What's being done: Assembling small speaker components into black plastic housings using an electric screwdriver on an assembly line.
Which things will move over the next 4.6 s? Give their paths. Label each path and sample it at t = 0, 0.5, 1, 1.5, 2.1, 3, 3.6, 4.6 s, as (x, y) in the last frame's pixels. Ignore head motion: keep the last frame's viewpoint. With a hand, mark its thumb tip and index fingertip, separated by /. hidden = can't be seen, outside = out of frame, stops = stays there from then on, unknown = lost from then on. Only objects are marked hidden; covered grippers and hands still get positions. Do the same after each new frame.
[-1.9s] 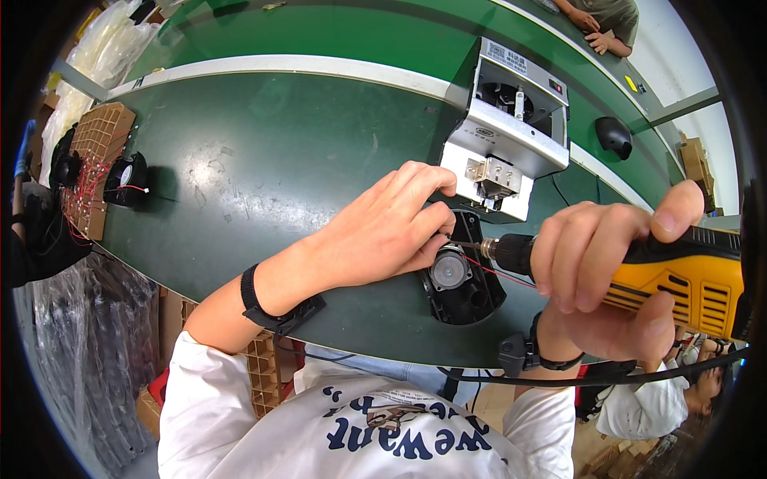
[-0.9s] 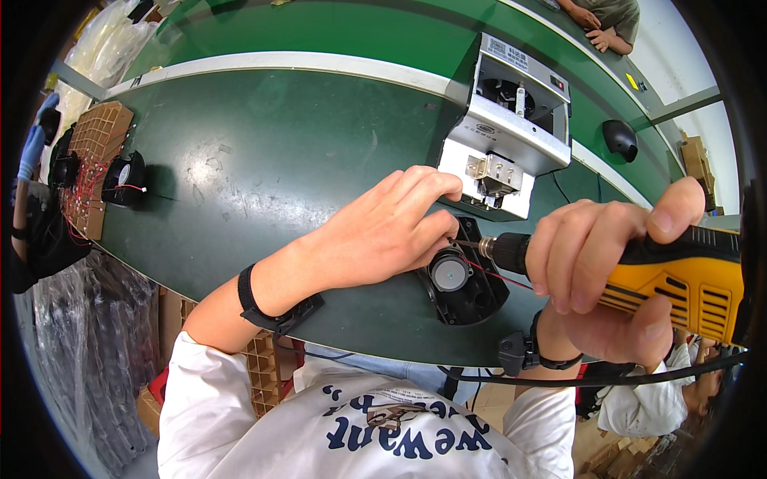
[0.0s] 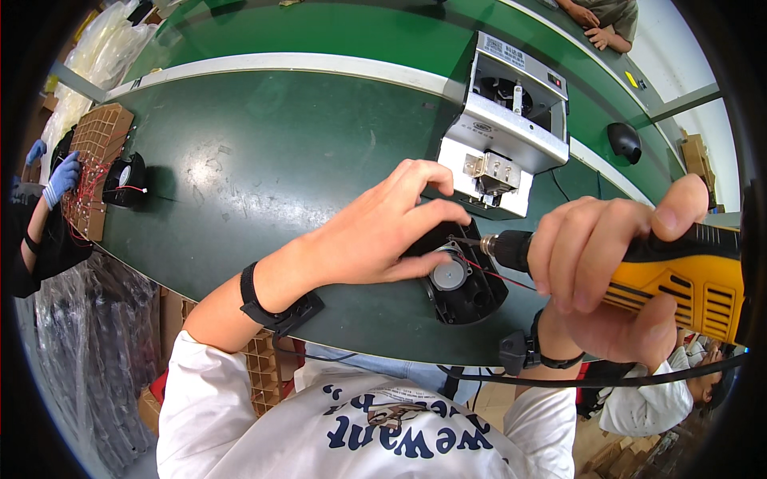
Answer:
yellow and black electric screwdriver: (650, 271) (664, 304) (663, 295) (650, 264) (584, 252) (579, 247) (584, 246) (572, 240)
left hand: (437, 260)/(457, 225) (416, 289)/(446, 248) (416, 295)/(433, 263) (422, 301)/(444, 282) (426, 303)/(457, 281) (420, 277)/(440, 289) (422, 290)/(445, 278) (422, 299)/(452, 255)
right hand: (663, 333)/(668, 200) (673, 379)/(701, 243) (686, 364)/(705, 234) (680, 333)/(691, 207) (604, 331)/(623, 192) (604, 336)/(619, 196) (606, 335)/(618, 193) (586, 328)/(604, 185)

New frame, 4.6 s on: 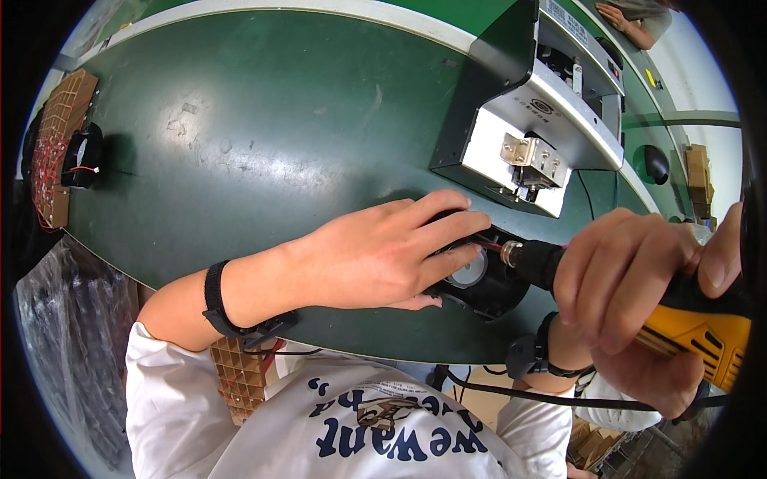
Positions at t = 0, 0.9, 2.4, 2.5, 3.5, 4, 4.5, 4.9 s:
yellow and black electric screwdriver: (659, 314) (661, 300) (637, 285) (637, 286) (629, 305) (623, 315) (624, 313) (687, 332)
black plastic housing with speaker: (477, 266) (477, 270) (477, 270) (477, 271) (473, 274) (471, 278) (470, 286) (470, 270)
left hand: (425, 297)/(467, 251) (426, 297)/(461, 256) (430, 298)/(472, 257) (431, 297)/(472, 256) (430, 301)/(450, 263) (430, 292)/(452, 257) (429, 302)/(454, 263) (421, 299)/(450, 257)
right hand: (643, 416)/(711, 263) (640, 407)/(697, 234) (630, 360)/(659, 208) (625, 360)/(654, 209) (590, 365)/(634, 220) (515, 367)/(589, 243) (483, 351)/(556, 242) (667, 426)/(724, 275)

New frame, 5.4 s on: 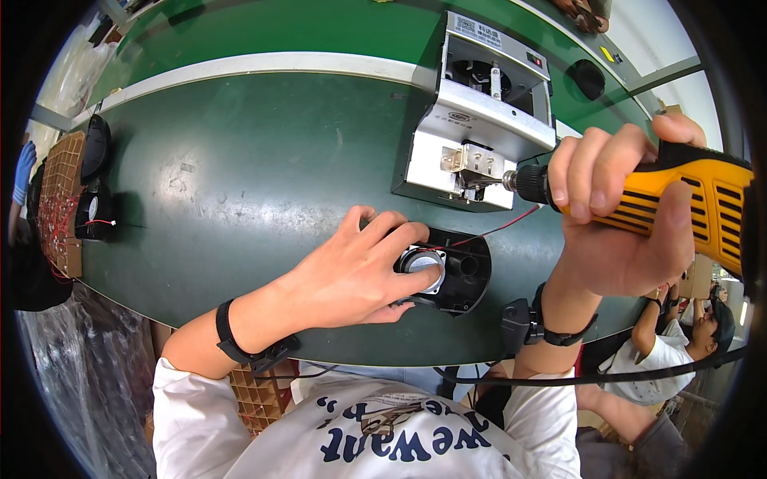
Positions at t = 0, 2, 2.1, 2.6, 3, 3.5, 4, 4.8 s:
yellow and black electric screwdriver: (647, 198) (560, 308) (551, 306) (550, 307) (540, 314) (534, 313) (530, 329) (649, 338)
black plastic housing with speaker: (436, 271) (442, 258) (440, 258) (441, 256) (441, 256) (442, 257) (443, 257) (428, 259)
right hand: (692, 199)/(666, 99) (561, 411)/(593, 282) (547, 405)/(582, 276) (546, 406)/(579, 278) (532, 409)/(568, 282) (531, 403)/(560, 280) (501, 408)/(545, 301) (663, 406)/(701, 295)

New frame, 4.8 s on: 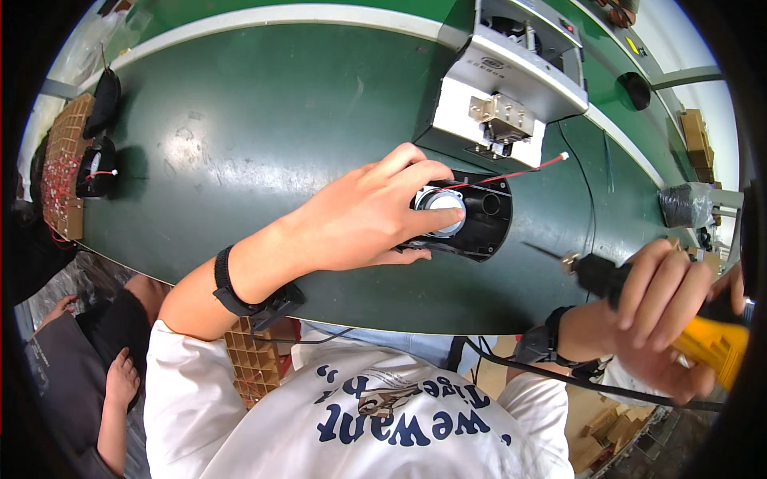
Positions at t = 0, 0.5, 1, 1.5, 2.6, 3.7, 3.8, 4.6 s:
yellow and black electric screwdriver: (683, 317) (675, 189) (641, 156) (637, 161) (729, 228) (694, 121) (691, 120) (665, 246)
black plastic housing with speaker: (455, 213) (382, 184) outside outside stops
black plastic housing with speaker: (96, 169) (96, 169) (96, 169) (96, 169) (307, 147) (423, 229) (422, 228) (439, 219)
left hand: (416, 252)/(456, 219) (338, 201)/(332, 143) (383, 7)/outside (401, 17)/outside (318, 180)/(332, 82) (374, 279)/(422, 228) (378, 278)/(425, 227) (398, 260)/(430, 231)
right hand: (689, 396)/(733, 277) (643, 174)/(655, 131) (592, 164)/(617, 122) (590, 157)/(616, 120) (681, 206)/(695, 141) (666, 84)/(640, 39) (666, 86)/(639, 39) (694, 316)/(698, 162)

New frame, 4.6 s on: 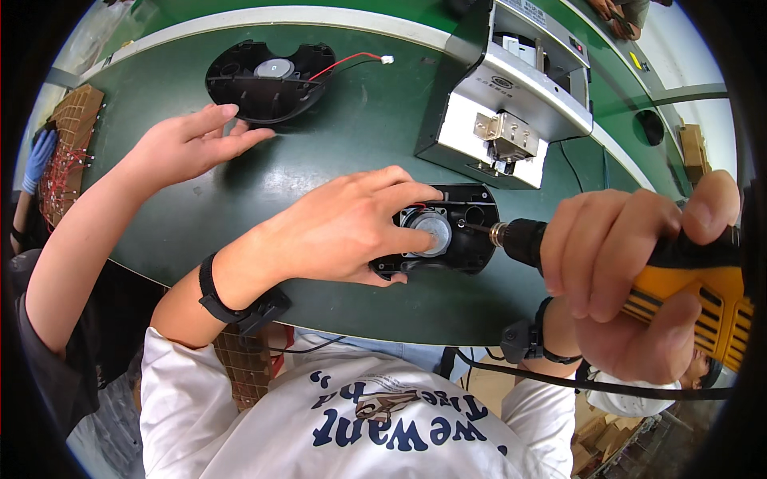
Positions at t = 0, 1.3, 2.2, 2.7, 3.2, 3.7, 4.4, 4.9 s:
yellow and black electric screwdriver: (659, 281) (593, 255) (589, 250) (622, 250) (650, 260) (693, 287) (675, 250) (663, 232)
left hand: (393, 271)/(427, 244) (399, 267)/(425, 250) (397, 268)/(413, 260) (397, 264)/(409, 250) (405, 231)/(431, 216) (400, 215)/(404, 205) (407, 217)/(405, 209) (404, 221)/(401, 211)
right hand: (681, 348)/(699, 204) (588, 358)/(644, 196) (631, 353)/(653, 206) (660, 370)/(670, 204) (663, 339)/(699, 209) (603, 307)/(631, 187) (573, 244)/(595, 166) (560, 230)/(584, 163)

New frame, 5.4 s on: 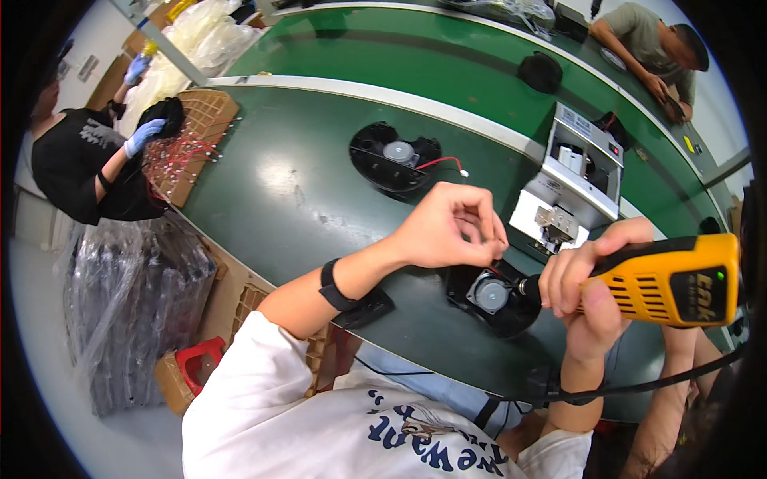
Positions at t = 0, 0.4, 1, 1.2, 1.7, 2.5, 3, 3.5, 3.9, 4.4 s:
yellow and black electric screwdriver: (647, 283) (669, 303) (664, 293) (662, 294) (660, 294) (657, 291) (659, 327) (591, 278) (560, 258) (553, 254)
black plastic housing with speaker: (493, 296) (493, 296) (493, 296) (493, 296) (492, 293) (490, 291) (496, 297) (506, 301) stops
left hand: (498, 250)/(482, 238) (490, 244)/(509, 233) (493, 251)/(511, 245) (493, 252)/(512, 247) (496, 254)/(518, 256) (490, 266)/(517, 245) (461, 313)/(487, 299) (459, 319)/(495, 305) stops
right hand: (588, 281)/(608, 237) (691, 327)/(696, 229) (693, 331)/(702, 230) (689, 327)/(695, 224) (686, 329)/(690, 223) (683, 318)/(682, 218) (684, 367)/(701, 270) (599, 312)/(620, 227) (562, 288)/(581, 215) (544, 264)/(569, 207)

